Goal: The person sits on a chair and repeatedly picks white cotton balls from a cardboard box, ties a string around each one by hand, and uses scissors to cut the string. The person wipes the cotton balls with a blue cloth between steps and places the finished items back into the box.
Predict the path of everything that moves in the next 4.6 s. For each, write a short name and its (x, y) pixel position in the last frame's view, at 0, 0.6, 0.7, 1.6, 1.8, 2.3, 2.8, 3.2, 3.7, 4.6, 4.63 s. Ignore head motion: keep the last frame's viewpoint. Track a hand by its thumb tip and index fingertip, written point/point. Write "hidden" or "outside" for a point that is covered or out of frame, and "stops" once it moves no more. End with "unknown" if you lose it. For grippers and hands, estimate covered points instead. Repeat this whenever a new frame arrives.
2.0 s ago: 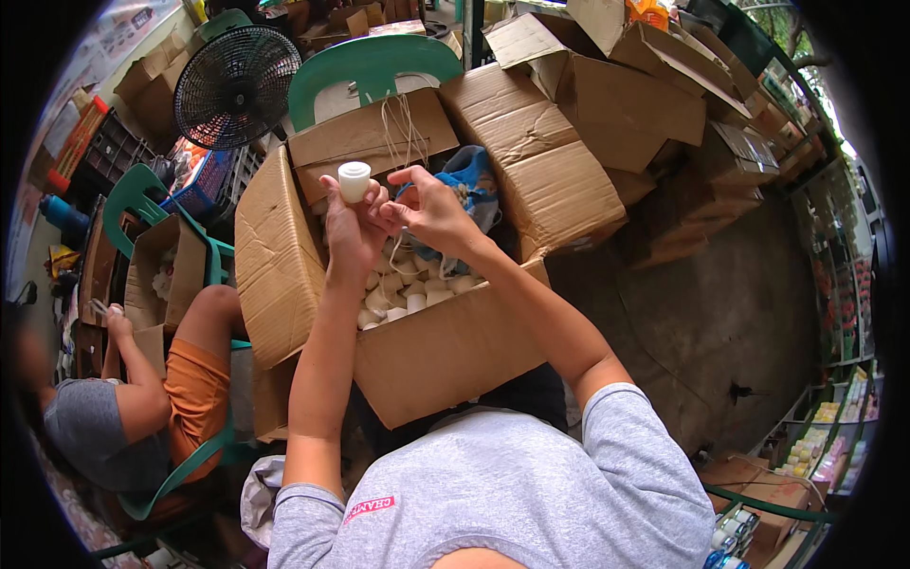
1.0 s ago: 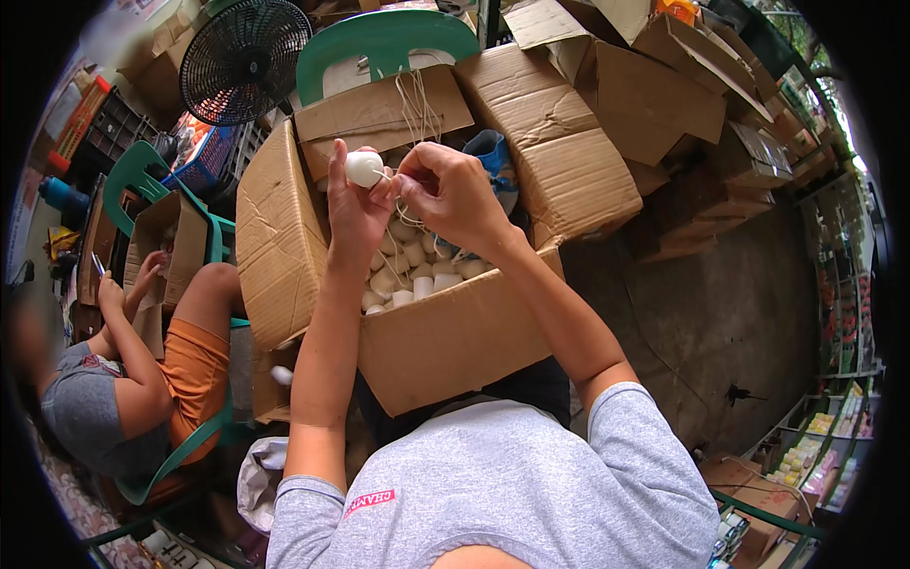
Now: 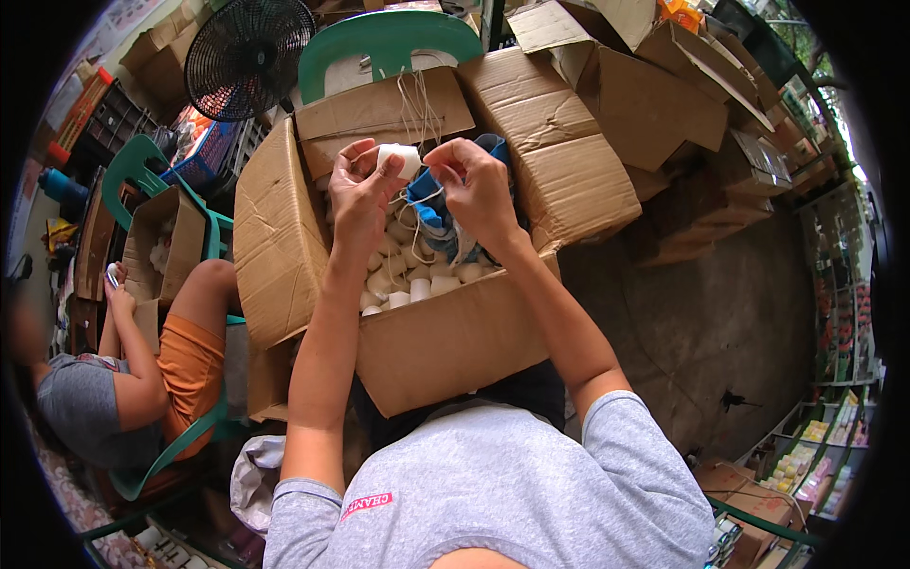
small white cylindrical candle: (398, 161) (415, 190) (417, 197) (409, 205) (413, 193) (400, 191) (399, 193) (416, 208) (409, 203) (382, 185) (384, 179)
white string: (427, 185) (424, 168) (420, 174) (416, 178) (427, 171) (421, 174) (423, 166) (418, 173) (419, 179) (403, 197) (402, 200)
left hand: (396, 155)/(374, 142) (425, 177)/(421, 169) (430, 185)/(427, 175) (416, 171)/(415, 173) (425, 172)/(422, 171) (417, 168)/(410, 167) (421, 170)/(411, 166) (411, 170)/(411, 170) (414, 170)/(411, 173) (357, 148)/(380, 149) (358, 148)/(381, 144)
right hand: (439, 168)/(434, 160) (442, 172)/(424, 149) (444, 170)/(425, 169) (434, 175)/(430, 170) (434, 168)/(435, 162) (428, 171)/(426, 171) (426, 166)/(425, 171) (426, 180)/(427, 179) (426, 182)/(431, 180) (410, 192)/(409, 195) (406, 194)/(406, 197)

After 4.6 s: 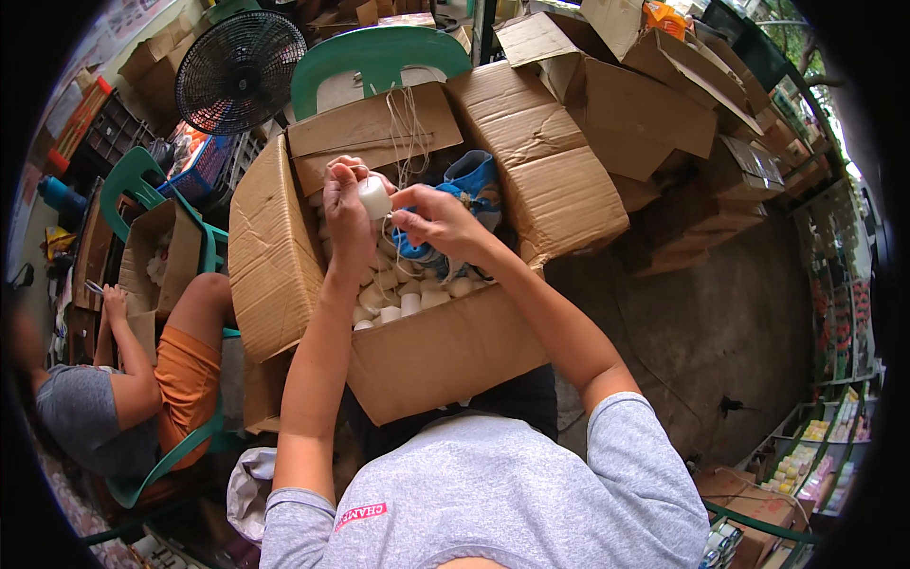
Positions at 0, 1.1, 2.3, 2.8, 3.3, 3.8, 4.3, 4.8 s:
small white cylindrical candle: (374, 196) (378, 198) (390, 268) (297, 229) (316, 245) (357, 246) hidden hidden
blue-handled scissors: hidden (543, 178) (461, 231) (374, 290) (374, 272) (423, 236) (722, 31) (460, 198)
white string: (391, 216) (397, 177) (389, 216) (371, 226) (383, 214) (386, 218) (392, 224) (379, 231)
left hand: (348, 165)/(371, 161) (391, 202)/(383, 180) (395, 270)/(394, 245) (293, 246)/(299, 209) (310, 265)/(316, 225) (374, 267)/(351, 229) (409, 277)/(385, 264) (376, 258)/(372, 242)
right hand: (396, 210)/(396, 213) (520, 200)/(501, 155) (437, 269)/(443, 205) (394, 273)/(353, 310) (423, 247)/(345, 293) (407, 252)/(402, 244) (732, 10)/(710, 15) (448, 211)/(472, 193)

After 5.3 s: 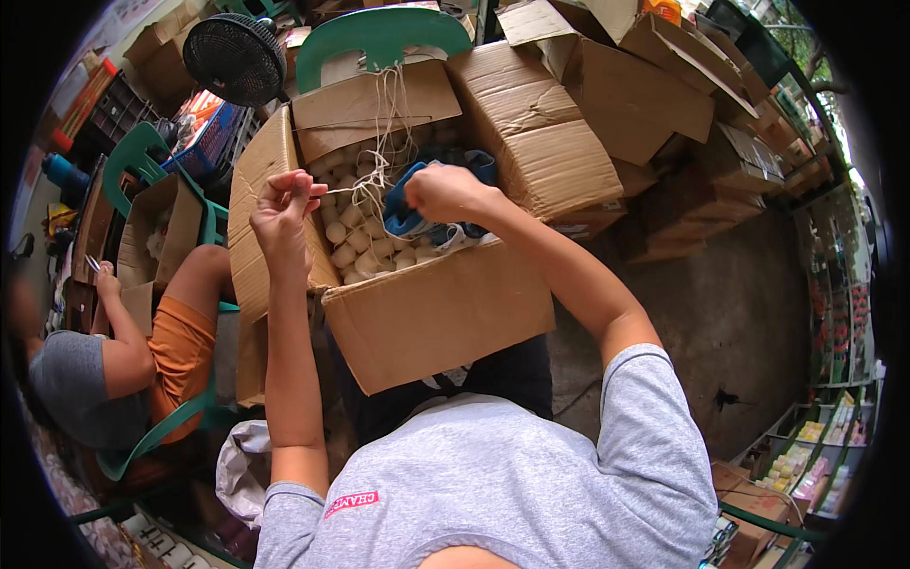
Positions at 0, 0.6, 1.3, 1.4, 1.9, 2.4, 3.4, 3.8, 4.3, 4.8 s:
small white cylindrical candle: hidden hidden (364, 152) (360, 154) (385, 166) hidden hidden (419, 174) hidden hidden
blue patterned cloth: (438, 203) (438, 184) (429, 201) (436, 183) (428, 183) (416, 185) (416, 193) (436, 190) (437, 193) (421, 191)
white string: (355, 186) (349, 180) (379, 186) (378, 186) (386, 140) (381, 131) (380, 137) (385, 136) (391, 136) (385, 144)
left hand: (305, 174)/(304, 173) (317, 144)/(325, 149) (346, 139)/(370, 149) (347, 141)/(371, 152) (379, 152)/(403, 169) (367, 148)/(392, 157) (400, 164)/(390, 148) (425, 193)/(417, 150) (413, 186)/(417, 143) (385, 156)/(394, 164)
right hand: (428, 207)/(424, 205) (344, 238)/(340, 227) (420, 175)/(408, 161) (430, 148)/(415, 133) (422, 171)/(404, 150) (397, 164)/(393, 137) (408, 149)/(390, 156) (422, 138)/(412, 150) (418, 153)/(414, 156) (418, 145)/(419, 154)

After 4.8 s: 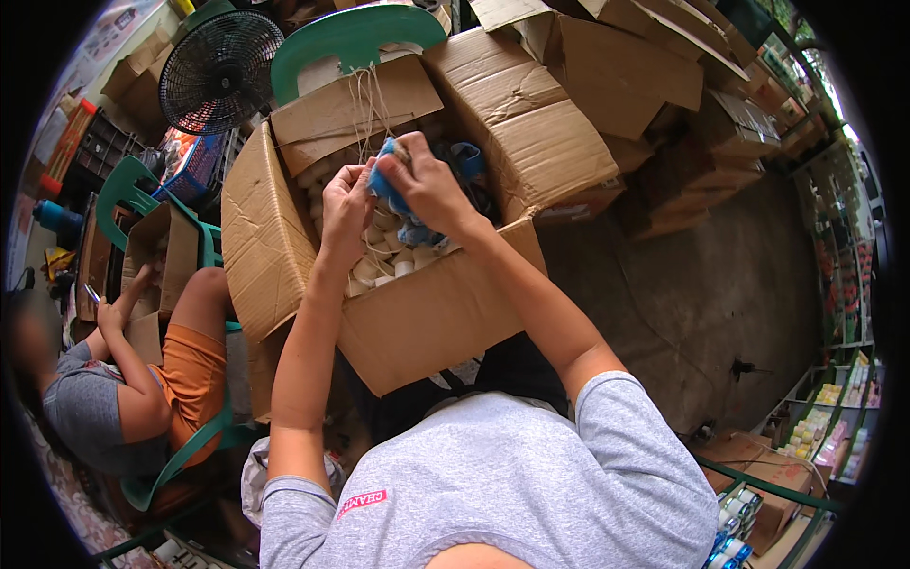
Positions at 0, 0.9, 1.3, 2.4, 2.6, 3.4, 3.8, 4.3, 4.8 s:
small white cylindrical candle: hidden (320, 161) (326, 160) (341, 154) (356, 152) (367, 181) (370, 199) (371, 188) hidden
white string: (367, 149) (365, 177) (360, 174) (372, 175) (382, 182) (387, 140) (373, 162) (381, 171) (383, 165)
left hand: (368, 161)/(379, 168) (296, 158)/(326, 152) (303, 156)/(328, 150) (338, 156)/(336, 142) (358, 158)/(346, 137) (371, 160)/(368, 163) (372, 163)/(378, 165) (378, 169)/(376, 169) (385, 164)/(378, 162)
right hand: (400, 146)/(402, 155) (376, 186)/(381, 187) (366, 174)/(370, 177) (378, 170)/(378, 164) (381, 165)/(383, 156) (405, 122)/(412, 119) (390, 172)/(388, 168) (391, 161)/(389, 162) (393, 160)/(389, 157)

